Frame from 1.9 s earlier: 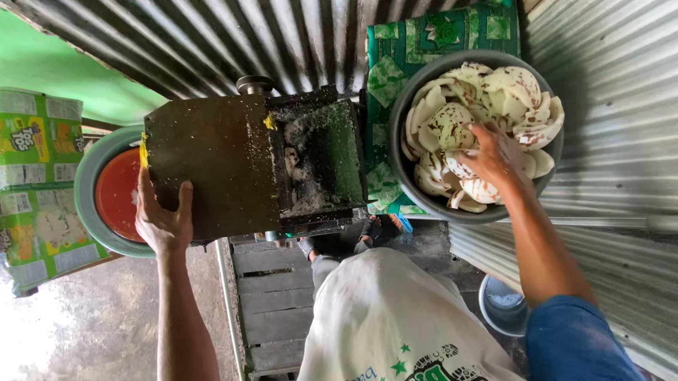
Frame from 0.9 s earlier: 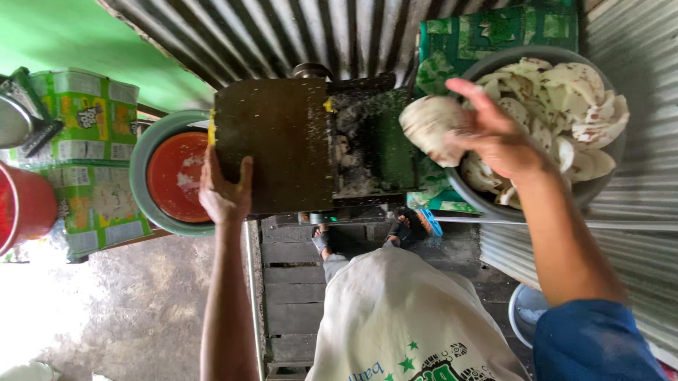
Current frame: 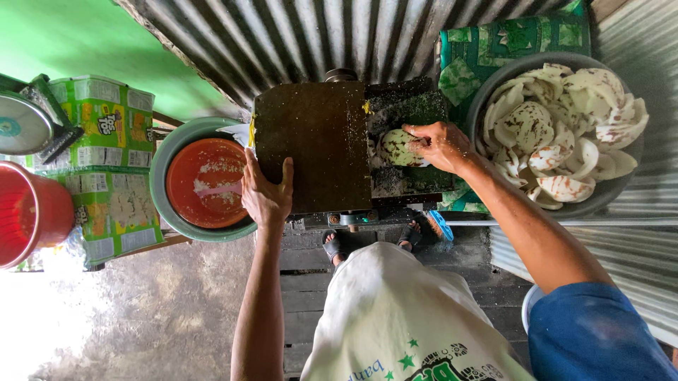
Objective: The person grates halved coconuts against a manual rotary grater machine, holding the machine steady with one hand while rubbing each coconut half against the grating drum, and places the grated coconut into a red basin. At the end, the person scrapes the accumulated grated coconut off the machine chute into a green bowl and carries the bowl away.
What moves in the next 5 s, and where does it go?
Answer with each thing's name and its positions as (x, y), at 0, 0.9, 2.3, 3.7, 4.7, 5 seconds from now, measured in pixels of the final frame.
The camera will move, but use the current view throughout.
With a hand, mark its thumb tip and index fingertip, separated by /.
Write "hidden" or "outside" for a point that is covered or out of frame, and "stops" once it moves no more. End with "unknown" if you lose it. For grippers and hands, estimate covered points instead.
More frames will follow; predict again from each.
speckled coconut piece: (400, 147) (394, 146) (407, 164) (384, 148) stops
right hand: (407, 147)/(402, 126) (404, 151)/(405, 136) (416, 162)/(404, 150) (391, 146)/(388, 130) (410, 156)/(406, 148) (399, 148)/(402, 137)

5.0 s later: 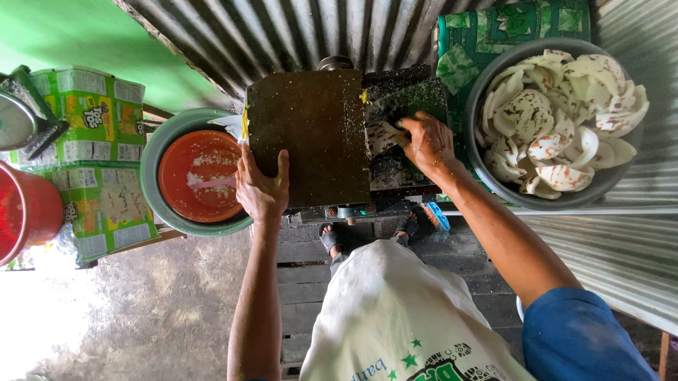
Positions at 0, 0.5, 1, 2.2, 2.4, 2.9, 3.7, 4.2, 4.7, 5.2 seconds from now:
right hand: (397, 137)/(401, 126) (400, 138)/(402, 132) (396, 141)/(400, 134) (391, 156)/(396, 139) (388, 153)/(392, 139) (401, 148)/(393, 141) (399, 140)/(388, 132) (387, 137)/(384, 133) (387, 137)/(381, 135) (385, 140)/(381, 141)

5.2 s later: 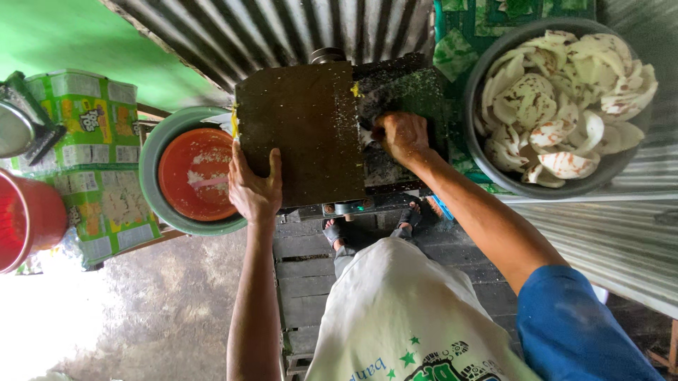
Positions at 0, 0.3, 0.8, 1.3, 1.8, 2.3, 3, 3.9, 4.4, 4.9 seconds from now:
orange-flecked coconut piece: (569, 164) (569, 164) (571, 162) (573, 161) (536, 119) (415, 125) (392, 141) (383, 139) stops
right hand: (381, 133)/(378, 133) (384, 129)/(382, 134) (543, 151)/(554, 137) (570, 176)/(583, 162) (562, 118)/(553, 85) (425, 123)/(416, 104) (414, 143)/(400, 123) (405, 142)/(394, 127) (389, 137)/(382, 126) (393, 138)/(390, 117)

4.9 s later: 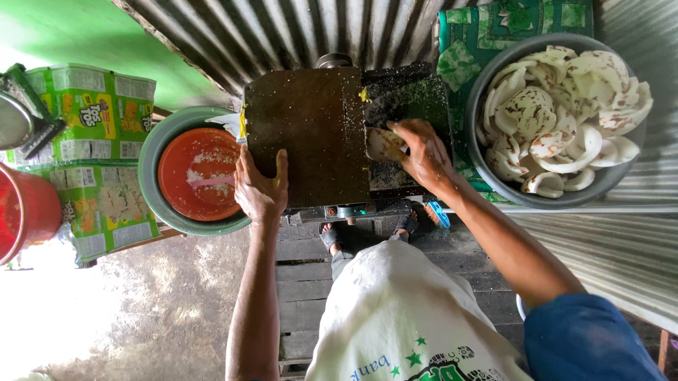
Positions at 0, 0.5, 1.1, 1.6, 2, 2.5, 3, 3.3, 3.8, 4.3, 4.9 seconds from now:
right hand: (394, 146)/(392, 127) (401, 153)/(393, 138) (401, 147)/(388, 133) (398, 146)/(390, 132) (402, 145)/(391, 131) (400, 145)/(386, 131) (394, 144)/(378, 125) (393, 143)/(384, 120) (386, 152)/(385, 128) (391, 146)/(383, 125) (392, 148)/(382, 135)

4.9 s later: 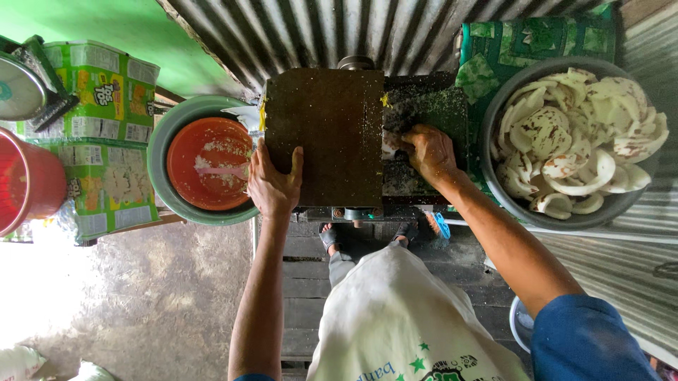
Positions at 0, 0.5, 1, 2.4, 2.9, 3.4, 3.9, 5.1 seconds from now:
curved coconut piece: (597, 178) (597, 178) (597, 178) (597, 178) (597, 178) (597, 178) (573, 182) (436, 127)
right hand: (412, 150)/(404, 137) (409, 146)/(401, 137) (403, 144)/(396, 139) (401, 138)/(392, 136) (397, 142)/(386, 139) (420, 134)/(417, 130) (584, 186)/(581, 166) (446, 133)/(440, 106)

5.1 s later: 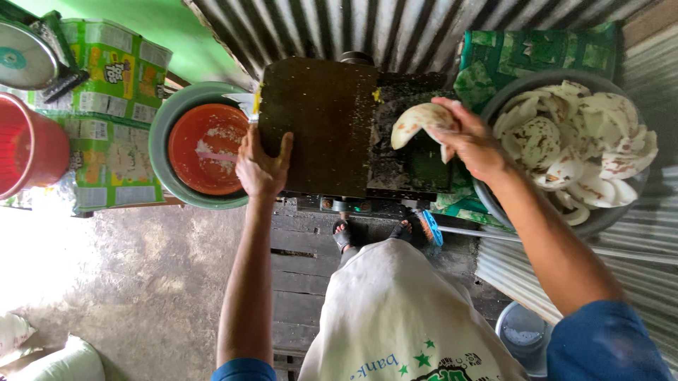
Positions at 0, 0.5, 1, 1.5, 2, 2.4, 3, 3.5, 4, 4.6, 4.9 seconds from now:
curved coconut piece: (418, 120) (395, 117) (396, 114) (393, 118) (390, 122) (390, 128) (388, 136) (396, 136) (388, 134) stops
right hand: (434, 131)/(432, 105) (402, 131)/(411, 98) (400, 128)/(406, 106) (397, 132)/(407, 118) (395, 139)/(402, 124) (398, 146)/(404, 128) (391, 154)/(392, 126) (403, 152)/(405, 124) (388, 145)/(392, 125) (392, 152)/(392, 136) (391, 150)/(387, 117)

